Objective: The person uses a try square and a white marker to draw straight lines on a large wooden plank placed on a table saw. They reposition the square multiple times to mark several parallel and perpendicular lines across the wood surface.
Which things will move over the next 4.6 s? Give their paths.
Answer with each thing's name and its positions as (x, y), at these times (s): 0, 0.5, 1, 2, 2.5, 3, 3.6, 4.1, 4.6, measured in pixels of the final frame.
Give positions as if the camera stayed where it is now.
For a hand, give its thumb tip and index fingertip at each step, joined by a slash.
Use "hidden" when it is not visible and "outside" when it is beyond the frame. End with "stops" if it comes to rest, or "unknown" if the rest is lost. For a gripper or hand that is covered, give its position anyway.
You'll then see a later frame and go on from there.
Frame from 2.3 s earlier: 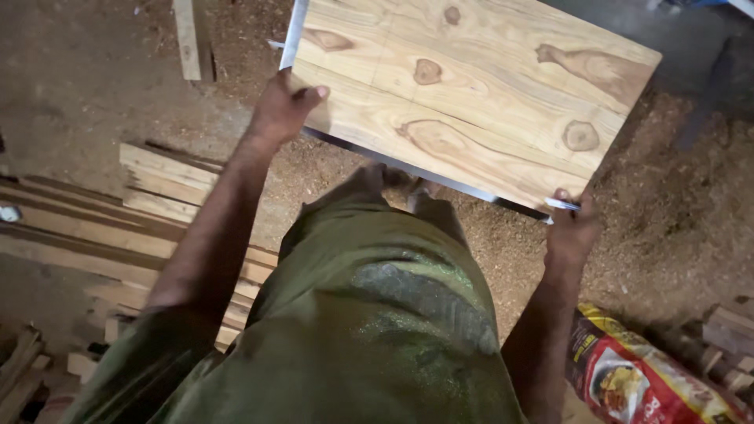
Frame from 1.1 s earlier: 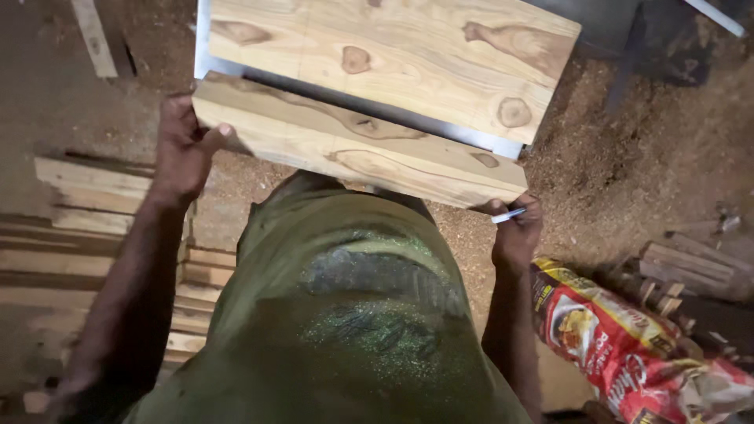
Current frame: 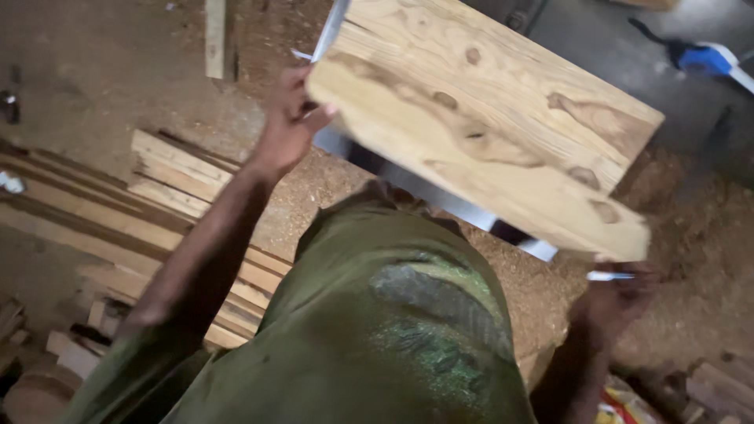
narrow knotted wooden plank: (471, 163) (507, 111) (481, 113) (383, 171) stops
dark metal try square: (713, 147) (713, 147) (713, 147) (578, 122) outside (458, 41) (452, 38) (440, 39) (441, 40)
white and blue marker pen: (609, 276) (648, 239) (728, 216) hidden hidden (536, 44) (526, 35) (512, 51) (506, 56)
left hand: (333, 108)/(321, 75) (378, 62)/(371, 29) (333, 79)/(329, 39) (502, 203)/(487, 200) (503, 123)/(509, 60) (485, 74)/(472, 36) (466, 69)/(470, 49) (470, 55)/(465, 39) (473, 57)/(462, 39)
right hand: (601, 260)/(621, 258) (661, 228)/(687, 221) (728, 214)/(730, 206) unknown

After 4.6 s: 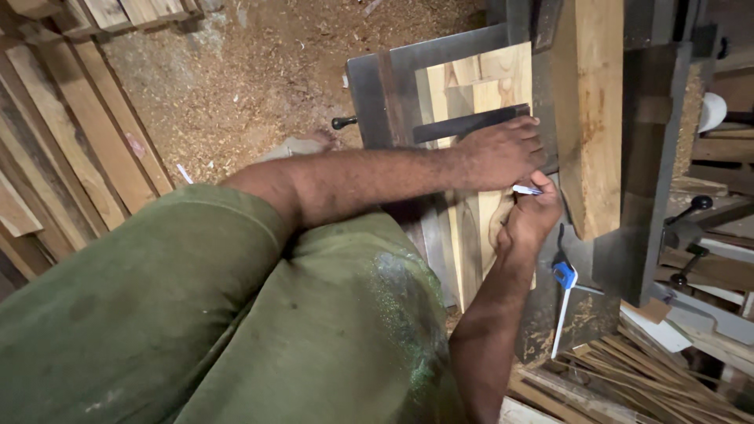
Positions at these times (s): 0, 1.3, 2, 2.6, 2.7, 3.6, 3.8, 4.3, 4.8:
dark metal try square: (477, 122) (482, 127) (462, 130) (460, 133) (460, 131) (431, 124) (430, 79) (447, 267) (451, 271)
white and blue marker pen: (527, 190) (602, 201) (542, 118) (543, 119) (546, 116) (601, 189) (548, 265) (478, 343) (453, 351)
left hand: (527, 178)/(532, 160) (521, 173)/(531, 160) (522, 180)/(541, 153) (521, 180)/(539, 157) (519, 180)/(535, 158) (530, 172)/(529, 159) (548, 190)/(549, 168) (592, 345)/(566, 337) (527, 326)/(538, 319)
right hand: (522, 177)/(529, 170) (594, 179)/(582, 162) (515, 106)/(517, 111) (519, 104)/(518, 112) (524, 104)/(524, 110) (588, 158)/(584, 160) (550, 250)/(548, 242) (488, 325)/(478, 314) (464, 352)/(467, 340)

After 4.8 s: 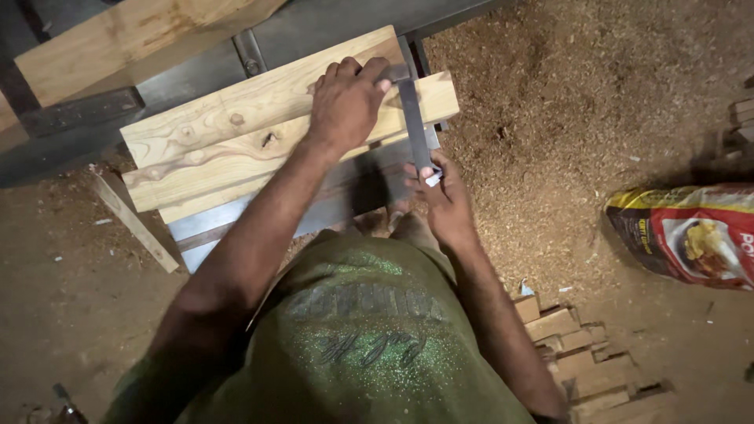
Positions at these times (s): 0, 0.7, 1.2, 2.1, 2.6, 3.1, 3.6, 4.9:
dark metal try square: (412, 115) (419, 118) (419, 119) (419, 116) (417, 112) (420, 115) (430, 100) outside
white and blue marker pen: (434, 178) (476, 161) (469, 155) (465, 152) (447, 106) (452, 105) (477, 142) outside
left hand: (389, 87)/(386, 65) (393, 81)/(383, 66) (396, 81)/(385, 64) (399, 81)/(387, 62) (400, 81)/(389, 63) (397, 82)/(386, 62) (399, 81)/(390, 58) (304, 91)/(295, 87)
right hand: (427, 170)/(428, 153) (464, 142)/(462, 143) (458, 139)/(452, 135) (448, 135)/(447, 132) (432, 93)/(435, 85) (434, 91)/(437, 84) (453, 123)/(449, 116) outside

